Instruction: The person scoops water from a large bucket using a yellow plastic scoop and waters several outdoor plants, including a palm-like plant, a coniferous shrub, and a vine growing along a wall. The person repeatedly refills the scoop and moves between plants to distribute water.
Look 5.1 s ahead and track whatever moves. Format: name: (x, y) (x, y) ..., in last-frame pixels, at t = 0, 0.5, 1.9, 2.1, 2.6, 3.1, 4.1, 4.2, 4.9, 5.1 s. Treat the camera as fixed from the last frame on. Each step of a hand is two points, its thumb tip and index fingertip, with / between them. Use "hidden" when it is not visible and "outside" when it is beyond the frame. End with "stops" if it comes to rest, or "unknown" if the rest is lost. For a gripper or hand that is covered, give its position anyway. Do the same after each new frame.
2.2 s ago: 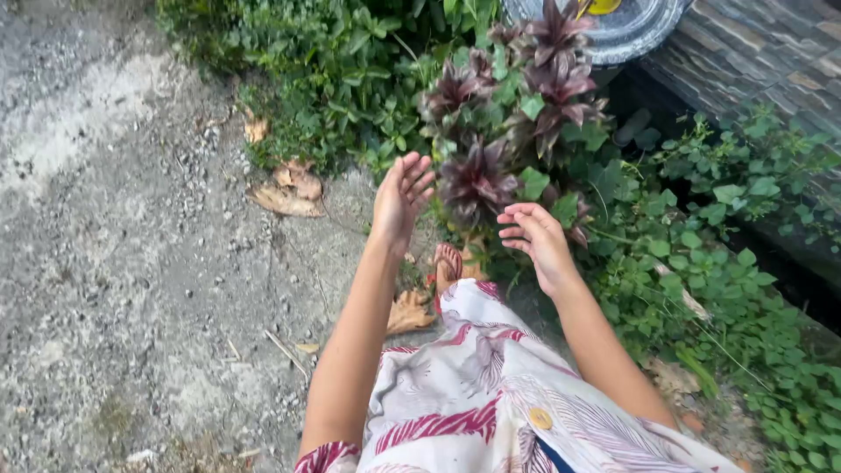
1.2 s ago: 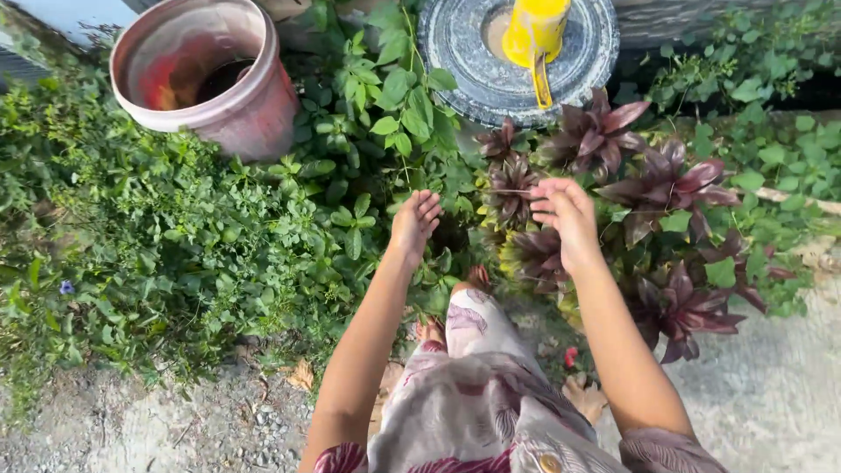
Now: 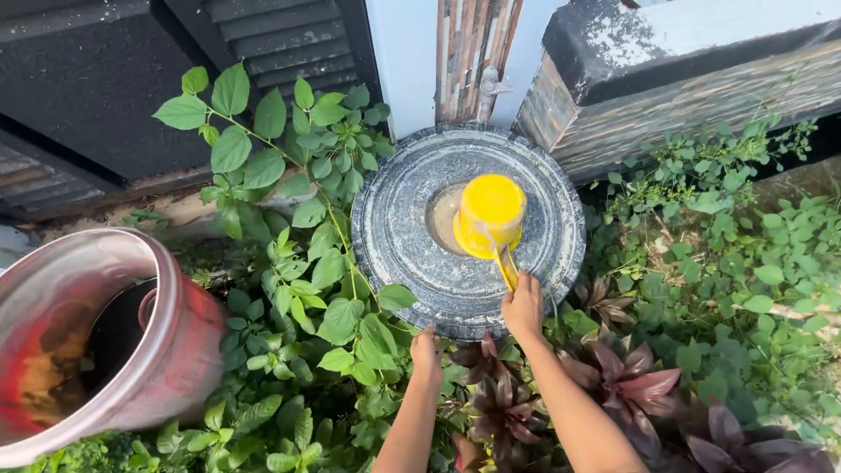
yellow plastic scoop: (490, 218) (545, 208) (210, 317) (193, 325) (197, 321) (436, 207) (438, 281) (430, 277) (430, 251) (436, 308)
round gray bucket lid: (468, 226) (473, 223) (104, 389) (76, 394) (80, 369) (69, 373) stops
left hand: (433, 320)/(427, 328) (447, 311)/(439, 313) (194, 449)/(189, 451) (163, 434)/(163, 435) (176, 433)/(191, 457) (393, 311)/(385, 310) (394, 312)/(380, 320) (393, 312)/(379, 320) (398, 296)/(381, 290) (380, 316)/(384, 296)
right hand: (509, 291)/(519, 270) (522, 302)/(535, 283) (288, 394)/(279, 366) (277, 391)/(267, 365) (287, 384)/(276, 360) (431, 294)/(442, 280) (443, 309)/(457, 308) (445, 310)/(452, 312) (448, 320)/(454, 317) (456, 394)/(462, 387)

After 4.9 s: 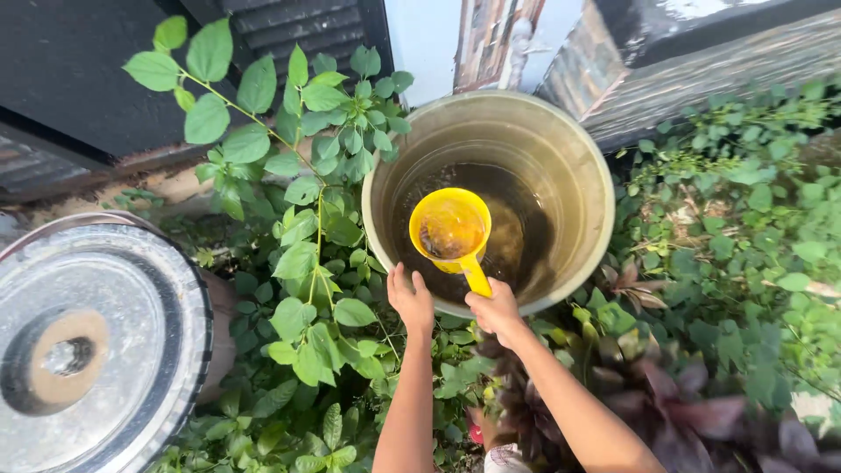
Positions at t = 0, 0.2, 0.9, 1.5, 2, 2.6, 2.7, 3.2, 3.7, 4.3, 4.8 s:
yellow plastic scoop: (451, 230) (463, 289) outside outside outside outside outside outside outside outside outside
left hand: (415, 276)/(396, 269) (401, 303)/(403, 281) outside outside outside outside outside outside outside outside outside
right hand: (469, 302)/(475, 298) (483, 383)/(489, 376) outside outside outside outside outside outside outside outside outside

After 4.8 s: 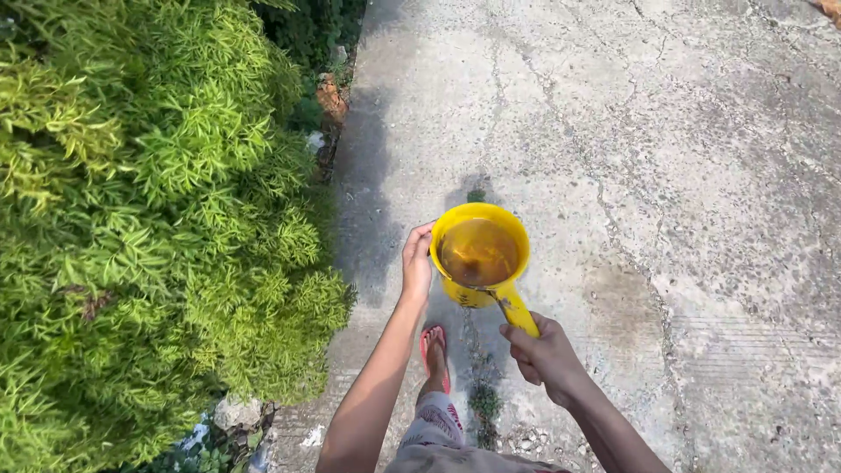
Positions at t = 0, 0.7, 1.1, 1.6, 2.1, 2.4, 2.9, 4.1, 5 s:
yellow plastic scoop: (480, 252) (460, 48) outside outside outside outside outside outside outside
left hand: (429, 237)/(437, 226) (421, 44)/(428, 44) outside outside outside outside outside outside outside
right hand: (502, 332)/(518, 332) (483, 72)/(480, 76) outside outside outside outside outside outside outside

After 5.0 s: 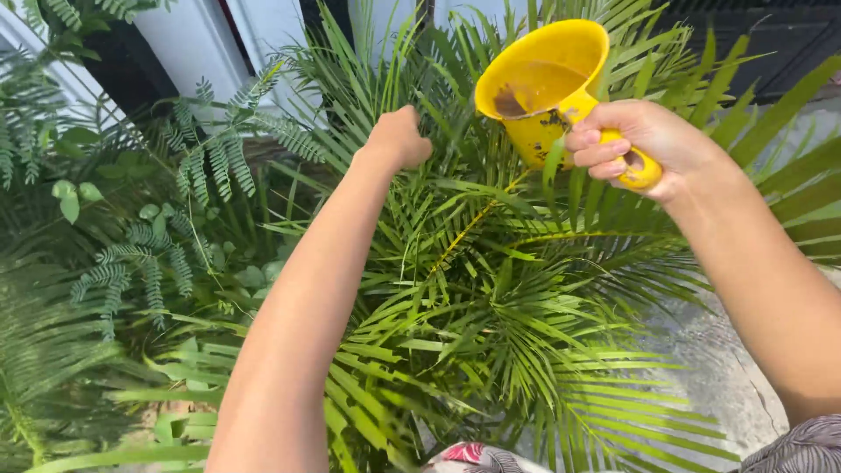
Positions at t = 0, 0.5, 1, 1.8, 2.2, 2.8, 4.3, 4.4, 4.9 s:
yellow plastic scoop: (545, 92) (566, 78) (549, 53) (430, 41) (410, 32) (524, 12) (467, 45) (446, 47) (394, 67)
left hand: (423, 145)/(414, 120) (449, 135)/(437, 118) (440, 127)/(432, 115) (365, 122)/(360, 111) (359, 119)/(354, 110) (415, 106)/(411, 98) (363, 115)/(363, 110) (351, 118)/(352, 114) (337, 131)/(337, 124)
right hand: (584, 138)/(575, 117) (605, 126)/(602, 108) (584, 108)/(589, 96) (469, 85)/(469, 75) (447, 88)/(452, 85) (534, 87)/(532, 81) (490, 117)/(493, 99) (470, 117)/(472, 100) (421, 132)/(421, 113)

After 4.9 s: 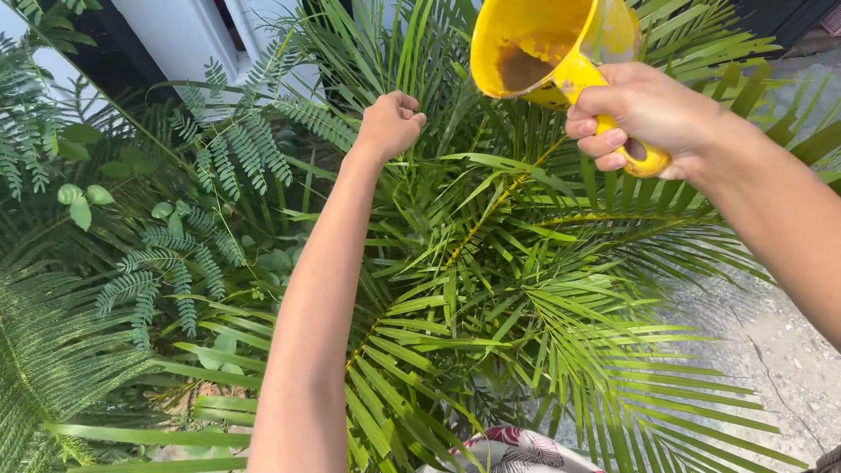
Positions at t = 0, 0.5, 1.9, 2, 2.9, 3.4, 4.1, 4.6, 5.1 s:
yellow plastic scoop: (552, 45) (597, 50) outside outside outside (587, 11) (462, 244) outside outside
left hand: (422, 116)/(417, 108) (448, 117)/(442, 110) (461, 72)/(453, 64) (452, 68)/(446, 61) (463, 81)/(457, 73) (457, 109)/(456, 103) (402, 229)/(406, 216) (464, 361)/(467, 345) outside
right hand: (578, 120)/(583, 99) (612, 133)/(621, 118) (599, 39)/(596, 38) (585, 31)/(586, 28) (583, 70)/(581, 59) (586, 126)/(586, 115) (493, 333)/(493, 308) outside outside

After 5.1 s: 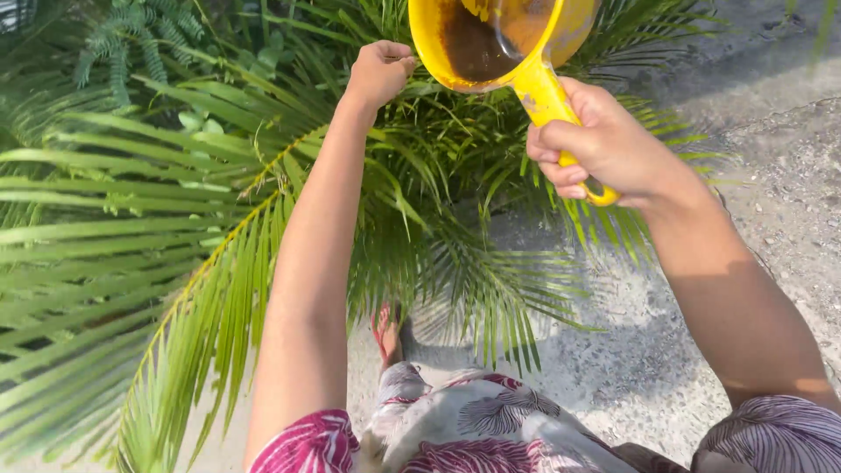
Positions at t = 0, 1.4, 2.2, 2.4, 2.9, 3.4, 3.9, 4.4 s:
yellow plastic scoop: (499, 34) outside outside outside outside outside outside hidden
left hand: (412, 60)/(409, 53) outside outside outside outside outside outside outside
right hand: (541, 145)/(539, 116) (195, 452)/(182, 458) outside outside outside outside outside unknown

